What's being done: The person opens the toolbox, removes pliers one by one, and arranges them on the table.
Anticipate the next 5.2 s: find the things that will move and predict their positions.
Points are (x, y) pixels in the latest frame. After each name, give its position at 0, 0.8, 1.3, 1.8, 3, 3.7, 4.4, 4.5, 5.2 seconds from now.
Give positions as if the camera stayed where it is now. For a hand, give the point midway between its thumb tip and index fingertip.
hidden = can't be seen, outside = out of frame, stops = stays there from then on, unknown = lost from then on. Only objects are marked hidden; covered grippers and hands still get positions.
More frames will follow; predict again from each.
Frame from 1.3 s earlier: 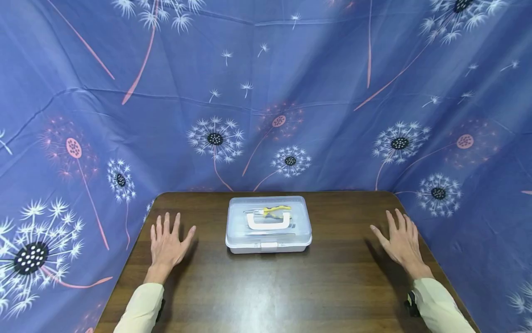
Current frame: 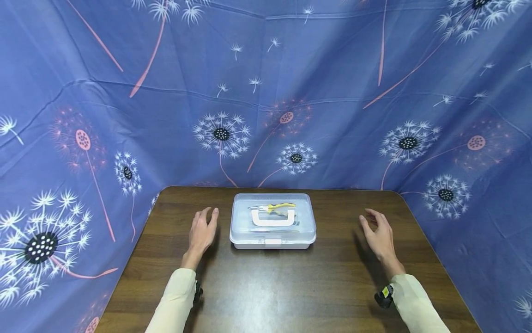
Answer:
white plastic toolbox with clear lid: (273, 221) (273, 221) (273, 221) (273, 221) (280, 235) (282, 247) (284, 254) stops
yellow needle-nose pliers: (274, 207) (274, 207) (274, 207) (274, 207) (279, 221) (282, 232) (283, 239) stops
left hand: (217, 209) (232, 207) (237, 207) (238, 207) (242, 222) (243, 233) (244, 240) (244, 240) (246, 230)
right hand: (371, 215) (345, 212) (328, 210) (317, 210) (326, 226) (331, 238) (336, 248) (337, 250) (326, 289)

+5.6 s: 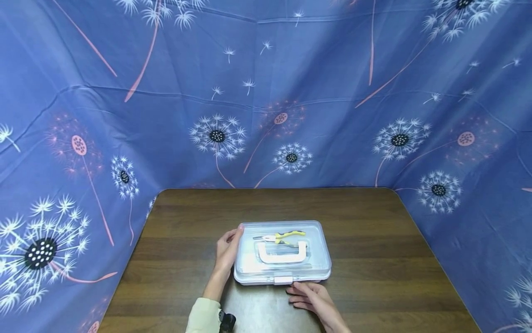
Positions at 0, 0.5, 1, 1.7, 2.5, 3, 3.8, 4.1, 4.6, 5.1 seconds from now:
white plastic toolbox with clear lid: (282, 253) (282, 253) (282, 253) (282, 253) (282, 252) (281, 253) (281, 250) (282, 249) (281, 247) (280, 241)
right hand: (298, 289) (290, 286) (290, 289) (292, 299) (328, 285) (330, 270) (333, 263) (333, 258) (332, 239) (332, 213)

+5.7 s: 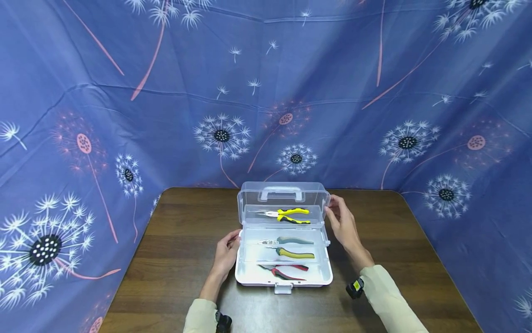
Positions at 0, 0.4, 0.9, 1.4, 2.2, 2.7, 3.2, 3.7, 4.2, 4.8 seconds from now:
yellow needle-nose pliers: (284, 215) (284, 215) (284, 215) (284, 215) (284, 215) (284, 215) (284, 215) (276, 187) stops
right hand: (334, 204) (331, 205) (326, 204) (323, 208) (324, 206) (325, 186) (303, 183) (290, 188) (286, 190) (284, 191)

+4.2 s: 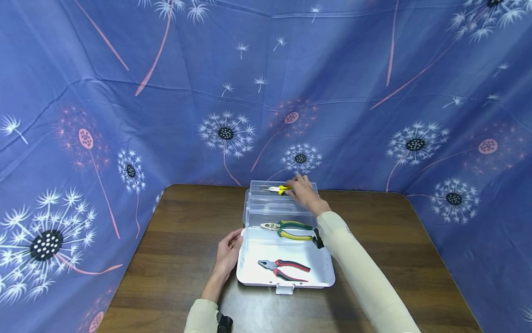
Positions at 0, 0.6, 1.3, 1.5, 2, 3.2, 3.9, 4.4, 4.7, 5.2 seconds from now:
yellow needle-nose pliers: (283, 190) (284, 191) (285, 189) (291, 185) (315, 180) (352, 217) (350, 243) (351, 245) (352, 246) (354, 252)
right hand: (290, 190) (288, 191) (294, 191) (299, 186) (317, 182) (355, 219) (354, 246) (356, 249) (359, 250) (358, 236)

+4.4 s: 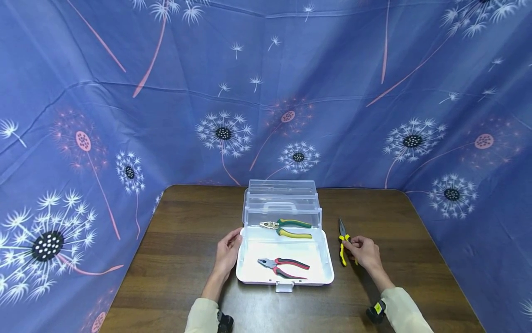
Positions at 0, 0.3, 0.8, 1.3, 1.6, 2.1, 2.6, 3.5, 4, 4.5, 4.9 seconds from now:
green and yellow pliers: (282, 227) (282, 227) (282, 227) (282, 227) (282, 227) (282, 227) (281, 226) (280, 230) (297, 216) (327, 215) (346, 218)
right hand: (354, 246) (357, 247) (356, 233) (330, 221) (310, 221) (294, 227) (286, 228) (279, 234) (296, 218) (327, 212) (349, 215)

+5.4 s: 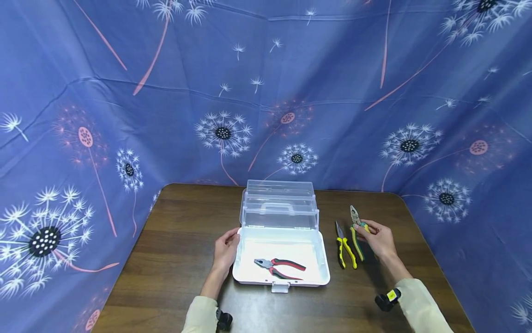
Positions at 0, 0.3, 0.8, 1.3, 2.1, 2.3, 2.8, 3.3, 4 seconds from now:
green and yellow pliers: (361, 228) (363, 235) (362, 240) (363, 241) stops
right hand: (364, 224) (369, 232) (370, 237) (372, 238) (359, 231) (351, 231) (328, 237) (307, 252) (285, 263)

